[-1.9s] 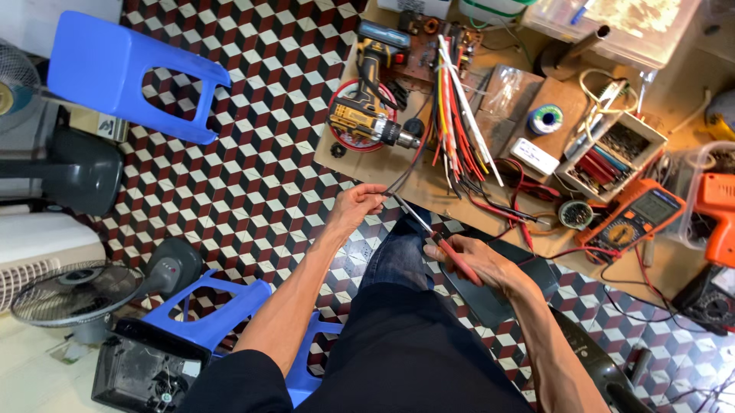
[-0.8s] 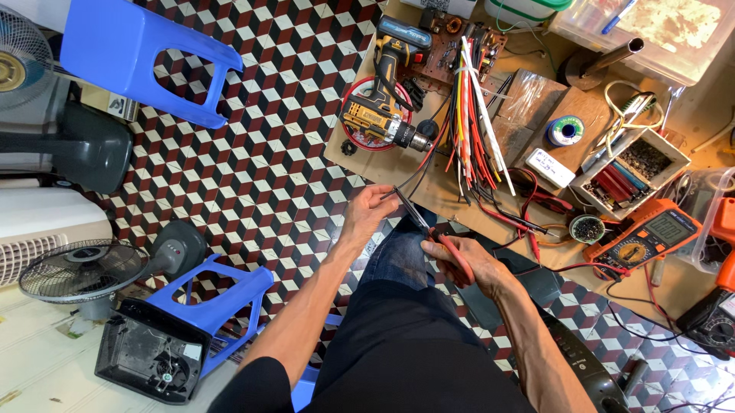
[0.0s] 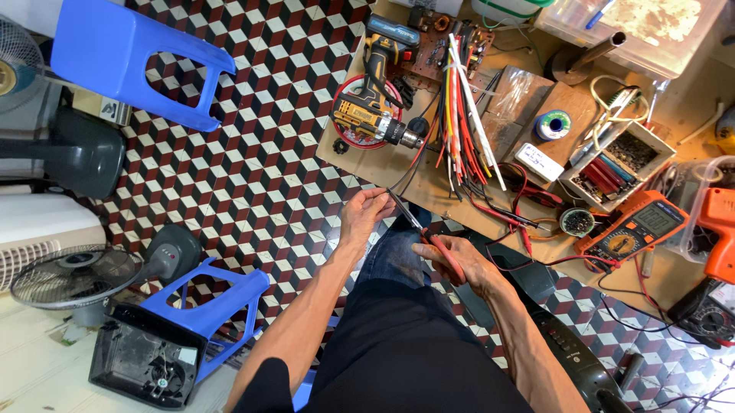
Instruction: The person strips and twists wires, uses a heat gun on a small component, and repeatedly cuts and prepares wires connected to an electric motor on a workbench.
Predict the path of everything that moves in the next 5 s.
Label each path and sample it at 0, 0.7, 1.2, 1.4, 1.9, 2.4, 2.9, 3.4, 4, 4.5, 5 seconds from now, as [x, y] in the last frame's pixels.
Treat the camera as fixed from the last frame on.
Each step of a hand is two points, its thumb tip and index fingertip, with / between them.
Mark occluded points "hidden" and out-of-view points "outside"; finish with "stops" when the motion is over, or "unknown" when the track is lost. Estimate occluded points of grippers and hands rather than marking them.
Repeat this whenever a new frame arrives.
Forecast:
red-handled scissors: [430, 239] [646, 168] [653, 178] stops
thin black heat-shrink tube: [387, 192] hidden hidden hidden hidden outside outside outside outside outside outside
left hand: [383, 196]/[385, 193] [508, 185]/[521, 176] [641, 288]/[651, 273] [652, 394]/[660, 381] outside outside outside outside outside outside outside
right hand: [416, 248]/[436, 261] [623, 186]/[648, 181] [646, 310]/[633, 291] outside/[640, 398] outside outside outside outside outside outside outside

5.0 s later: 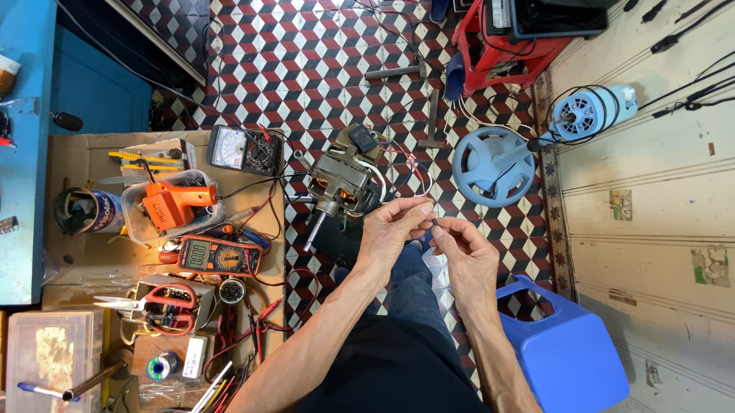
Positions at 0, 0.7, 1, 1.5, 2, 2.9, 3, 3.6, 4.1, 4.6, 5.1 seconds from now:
thin motor lead wires: [430, 198] [429, 200] [429, 199] [429, 196] [424, 193] [427, 177] [429, 175] [425, 175] [435, 179] stops
left hand: [423, 207]/[427, 201] [426, 207]/[429, 203] [423, 205]/[428, 200] [422, 202]/[427, 198] [423, 204]/[427, 201] [429, 180]/[429, 181] [430, 177]/[429, 180] [424, 180]/[430, 183] [428, 186]/[436, 184] [428, 182]/[431, 181] [426, 183]/[429, 181]
right hand: [436, 231]/[435, 221] [438, 224]/[434, 214] [439, 225]/[433, 217] [442, 224]/[434, 217] [457, 218]/[445, 212] [436, 195]/[441, 183] [437, 192]/[442, 180] [440, 192]/[435, 191] [455, 209]/[450, 198] [456, 204]/[458, 193] [452, 204]/[451, 194]

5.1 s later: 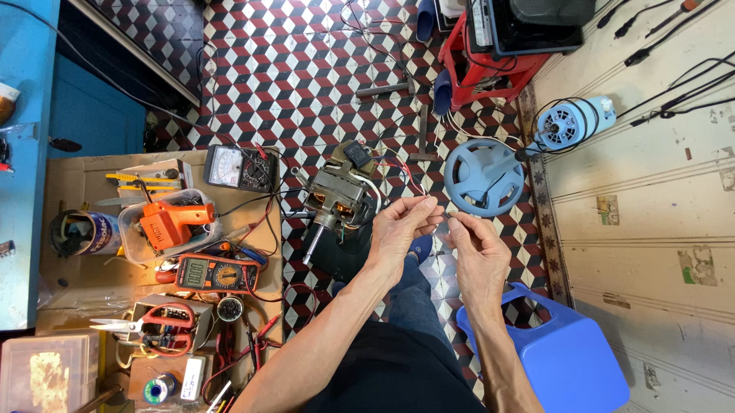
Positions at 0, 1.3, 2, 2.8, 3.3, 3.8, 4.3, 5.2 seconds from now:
thin motor lead wires: [436, 203] [430, 207] [393, 199] [369, 231] [371, 248] [371, 269] [346, 282] [356, 261]
left hand: [428, 202]/[431, 201] [420, 214]/[427, 219] [393, 215]/[399, 211] [365, 242]/[368, 247] [366, 269]/[367, 259] [376, 275]/[369, 268] [321, 291]/[311, 281] [322, 263]/[309, 254]
right hand: [453, 223]/[452, 213] [436, 217]/[434, 204] [400, 196]/[396, 208] [381, 236]/[373, 241] [380, 229]/[378, 230] [390, 273]/[380, 264] [360, 276]/[357, 269] [376, 260]/[375, 253]

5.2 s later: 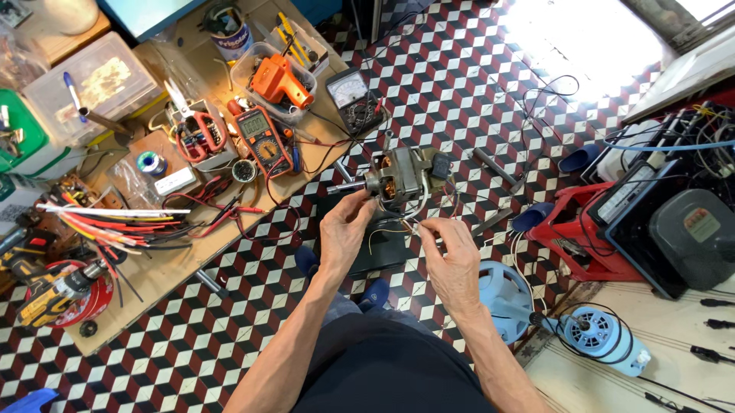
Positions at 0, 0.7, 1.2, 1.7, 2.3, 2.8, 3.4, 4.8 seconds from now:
thin motor lead wires: [402, 221] [409, 222] [398, 210] [384, 211] stops
left hand: [374, 204]/[370, 191] [371, 198]/[371, 193] [371, 208]/[370, 207] [377, 214]/[380, 212] [376, 215]/[381, 213] [376, 211]/[383, 214] [376, 208]/[383, 214] [376, 206]/[384, 206]
right hand: [422, 230]/[425, 225] [480, 217]/[483, 214] [424, 222]/[427, 214] [390, 216]/[391, 209] [387, 218]/[388, 210] [387, 217]/[388, 211] [390, 216]/[390, 208] [392, 213]/[393, 206]

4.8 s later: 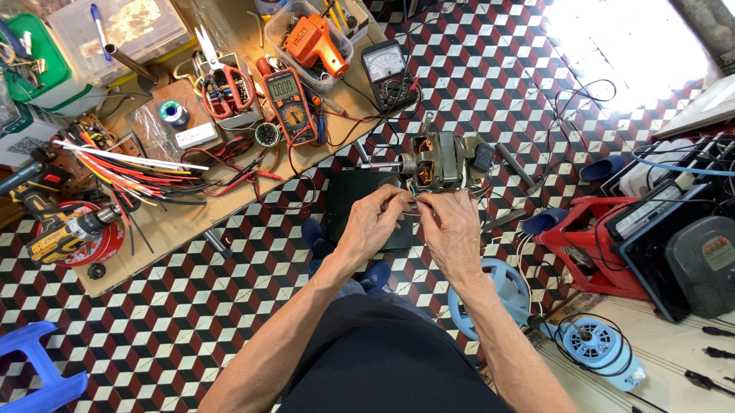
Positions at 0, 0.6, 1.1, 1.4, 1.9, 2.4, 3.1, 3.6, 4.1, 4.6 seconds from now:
left hand: [402, 197]/[409, 197] [403, 200]/[404, 204] [403, 198]/[402, 209] [404, 196]/[402, 207] [405, 195]/[409, 208] [407, 208]/[403, 195] [404, 195]/[410, 208] [402, 206]/[397, 198] [401, 204]/[397, 199] [395, 198]/[401, 210]
right hand: [420, 207]/[421, 199] [414, 208]/[417, 200] [428, 223]/[426, 224] [419, 197]/[414, 199] stops

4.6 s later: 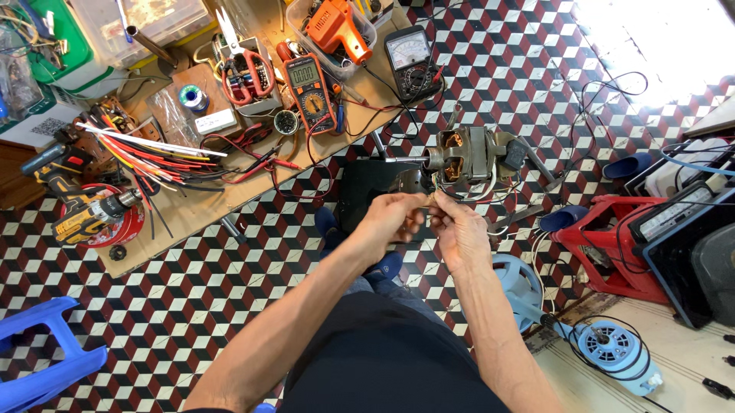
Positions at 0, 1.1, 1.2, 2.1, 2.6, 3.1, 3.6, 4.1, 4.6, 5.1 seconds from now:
red-handled scissors: [241, 61] [241, 61] [241, 61] [241, 61] [241, 61] [241, 61] [241, 61] outside [298, 133] [481, 330]
thin motor lead wires: [433, 193] [429, 192] [428, 193] [431, 187] [424, 185] [425, 185] [452, 223] stops
left hand: [418, 195]/[422, 208] [420, 199]/[422, 201] [421, 201]/[417, 190] [419, 192]/[424, 203] [425, 206]/[417, 201] [409, 206]/[409, 207] [219, 88]/[209, 76] [257, 46]/[237, 59] [319, 166]/[319, 169] [429, 218]/[436, 225]
right hand: [443, 196]/[440, 199] [443, 194]/[439, 195] [443, 194]/[440, 195] [434, 193]/[432, 198] [433, 194]/[433, 195] [430, 200]/[432, 203] [408, 241]/[406, 234] [313, 214]/[316, 211] [309, 212]/[347, 186] [455, 332]/[457, 334]

